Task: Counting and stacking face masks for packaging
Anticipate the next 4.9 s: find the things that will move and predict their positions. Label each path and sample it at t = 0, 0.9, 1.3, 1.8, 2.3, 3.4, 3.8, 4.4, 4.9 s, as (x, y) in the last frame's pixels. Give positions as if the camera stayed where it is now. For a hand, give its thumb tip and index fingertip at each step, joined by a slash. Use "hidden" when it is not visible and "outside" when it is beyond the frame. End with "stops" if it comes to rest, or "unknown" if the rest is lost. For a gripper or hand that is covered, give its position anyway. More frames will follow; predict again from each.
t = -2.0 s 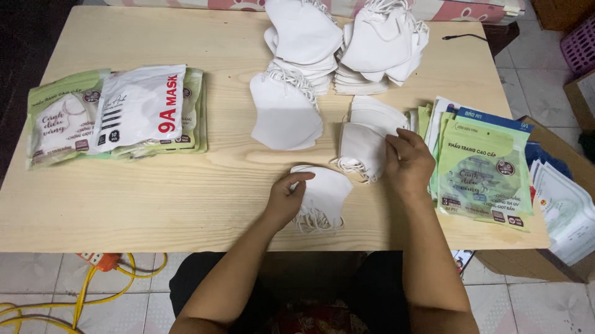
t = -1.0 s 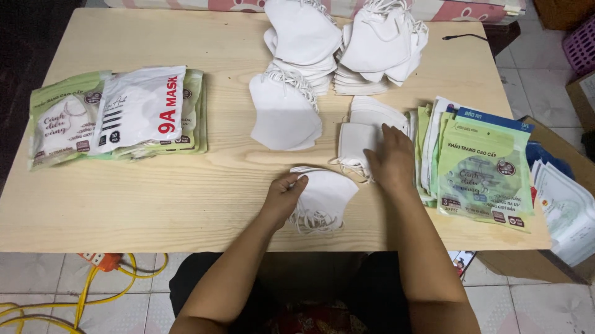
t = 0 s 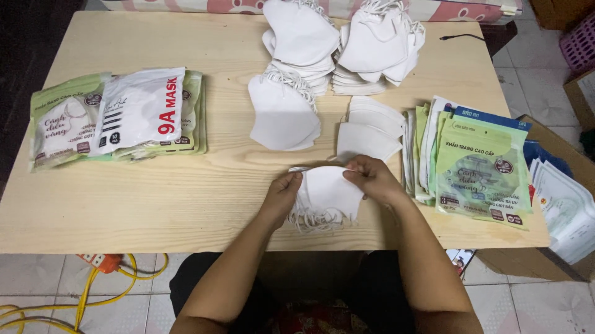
white face mask: (365, 143) (358, 145) (358, 146) (342, 178) hidden hidden hidden hidden hidden
white face mask: hidden hidden hidden (369, 139) (369, 139) (353, 168) (328, 189) hidden hidden
right hand: (346, 172)/(347, 169) (366, 147)/(379, 128) (373, 142)/(379, 137) (357, 167)/(359, 164) (349, 161)/(349, 159) (362, 160)/(368, 151) (339, 174)/(342, 169) (367, 149)/(383, 126) (376, 139)/(380, 132)

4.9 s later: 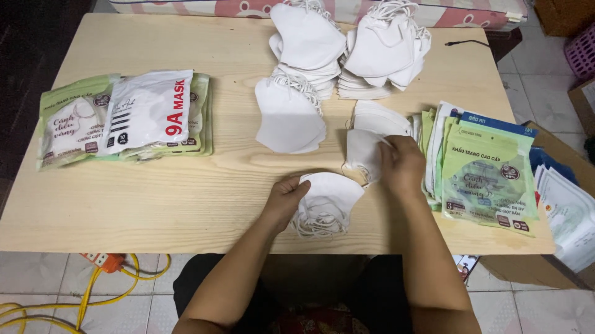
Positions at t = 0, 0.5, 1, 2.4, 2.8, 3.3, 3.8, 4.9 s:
white face mask: (365, 152) (337, 191) hidden hidden hidden hidden hidden hidden
white face mask: hidden (375, 146) (375, 146) (339, 192) hidden hidden hidden hidden
white face mask: hidden hidden hidden (372, 144) (372, 144) (372, 144) (368, 146) (336, 193)
right hand: (380, 144)/(384, 138) (350, 177)/(353, 173) (346, 168)/(348, 164) (351, 176)/(353, 173) (362, 160)/(360, 156) (372, 158)/(392, 129) (370, 159)/(393, 128) (340, 182)/(342, 177)

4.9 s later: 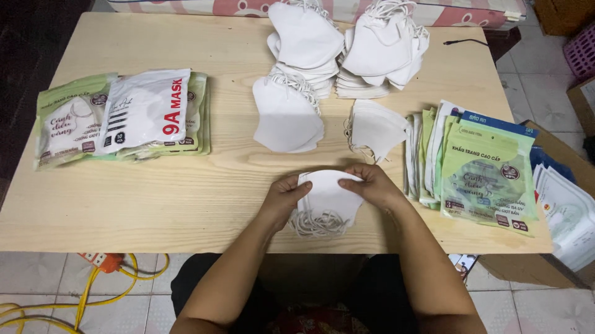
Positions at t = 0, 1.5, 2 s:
white face mask: (377, 130) (377, 142) (336, 196)
left hand: (315, 182)/(316, 177) (312, 190)/(309, 168) (308, 181)/(311, 184)
right hand: (338, 182)/(340, 177) (386, 143)/(391, 139) (337, 184)/(340, 181)

